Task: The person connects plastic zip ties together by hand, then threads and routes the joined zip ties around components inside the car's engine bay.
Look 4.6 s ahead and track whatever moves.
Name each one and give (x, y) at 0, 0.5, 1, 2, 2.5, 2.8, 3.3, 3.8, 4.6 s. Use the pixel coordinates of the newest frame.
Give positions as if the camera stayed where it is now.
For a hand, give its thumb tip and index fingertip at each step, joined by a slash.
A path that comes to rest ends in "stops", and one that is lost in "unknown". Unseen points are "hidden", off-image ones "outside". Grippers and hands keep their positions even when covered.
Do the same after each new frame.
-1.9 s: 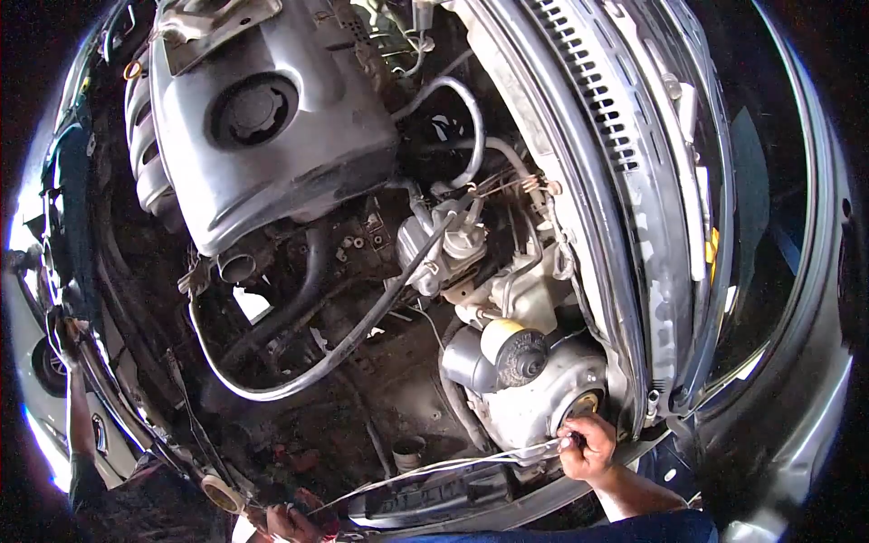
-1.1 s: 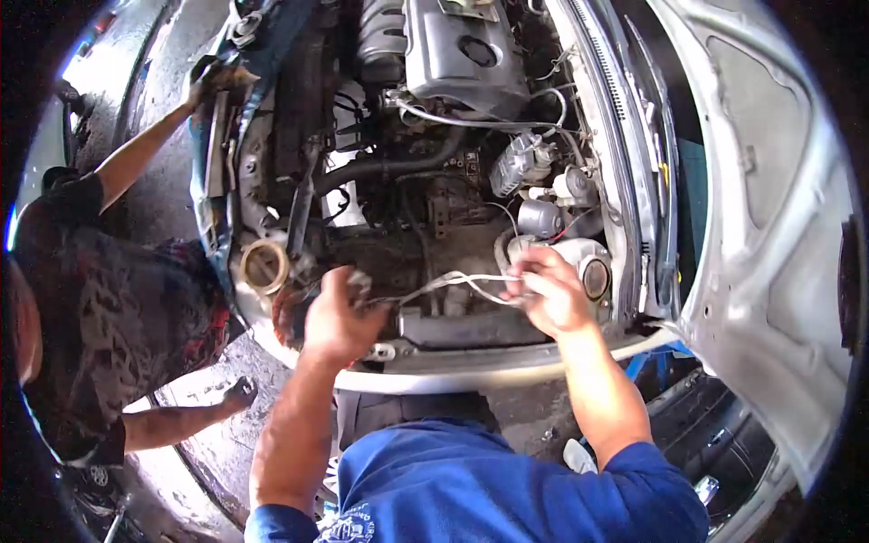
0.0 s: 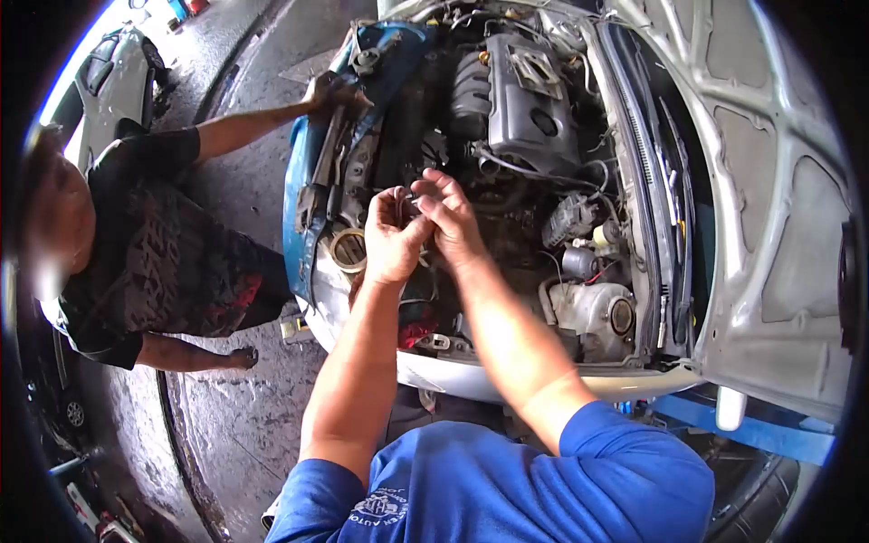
joined white zip-tie strand with dark end: (410, 206) (517, 235) (420, 260) (486, 307) (496, 310) (502, 314) (502, 318) (511, 315) (502, 309)
left hand: (431, 212)/(406, 190) (199, 319)/(210, 322) (279, 288)/(265, 275) (254, 352)/(254, 347) (269, 333)/(269, 331) (279, 326)/(275, 320) (283, 316)/(283, 316) (272, 307)/(268, 305) (279, 310)/(280, 298)
right hand: (427, 197)/(430, 169) (649, 116)/(644, 123) (578, 116)/(546, 109) (648, 215)/(649, 204) (651, 236)/(653, 225) (647, 248)/(653, 227) (645, 258)/(651, 237) (645, 267)/(645, 250) (639, 274)/(637, 260)

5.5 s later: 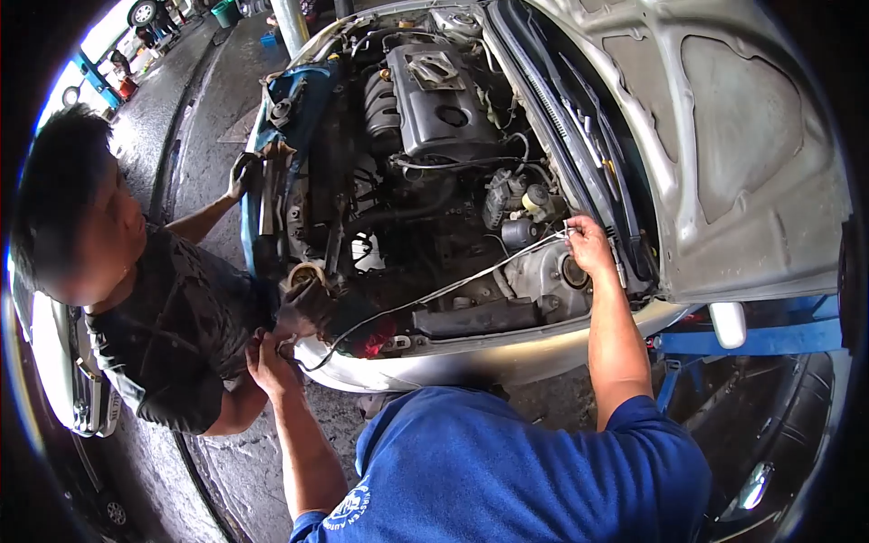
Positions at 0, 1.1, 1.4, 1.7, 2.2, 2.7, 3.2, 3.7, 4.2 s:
joined white zip-tie strand with dark end: (434, 295) (478, 256) (481, 260) (482, 266) (478, 260) (477, 263) (477, 262) (477, 268) (477, 261)
left hand: (270, 332)/(267, 326) (386, 277)/(379, 277) (381, 287)/(372, 285) (382, 294)/(369, 291) (385, 284)/(377, 282) (380, 287)/(372, 283) (384, 288)/(374, 282) (380, 296)/(366, 293) (384, 283)/(378, 280)
right hand: (571, 229)/(566, 221) (565, 251)/(565, 242) (564, 249)/(564, 241) (563, 253)/(563, 244) stops

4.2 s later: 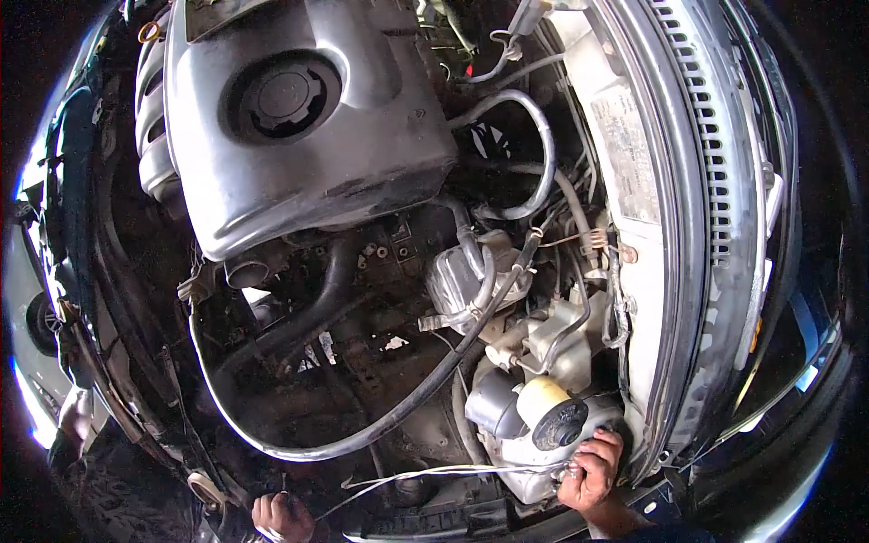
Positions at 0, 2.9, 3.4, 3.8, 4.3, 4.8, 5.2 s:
joined white zip-tie strand with dark end: (418, 472) (434, 472) (445, 469) (448, 469) (436, 472) (430, 469) (422, 470)

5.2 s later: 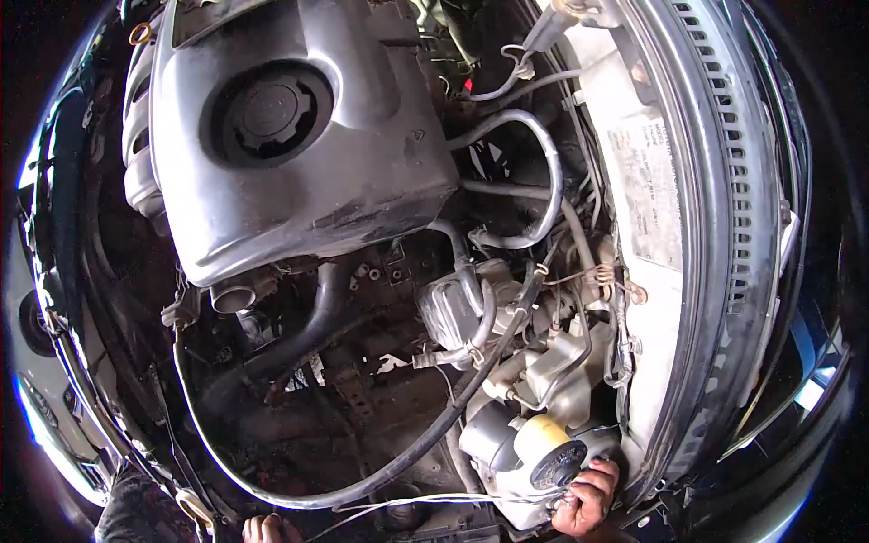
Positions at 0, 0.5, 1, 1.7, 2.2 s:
joined white zip-tie strand with dark end: (414, 500) (414, 500) (416, 500) (411, 501) (381, 532)

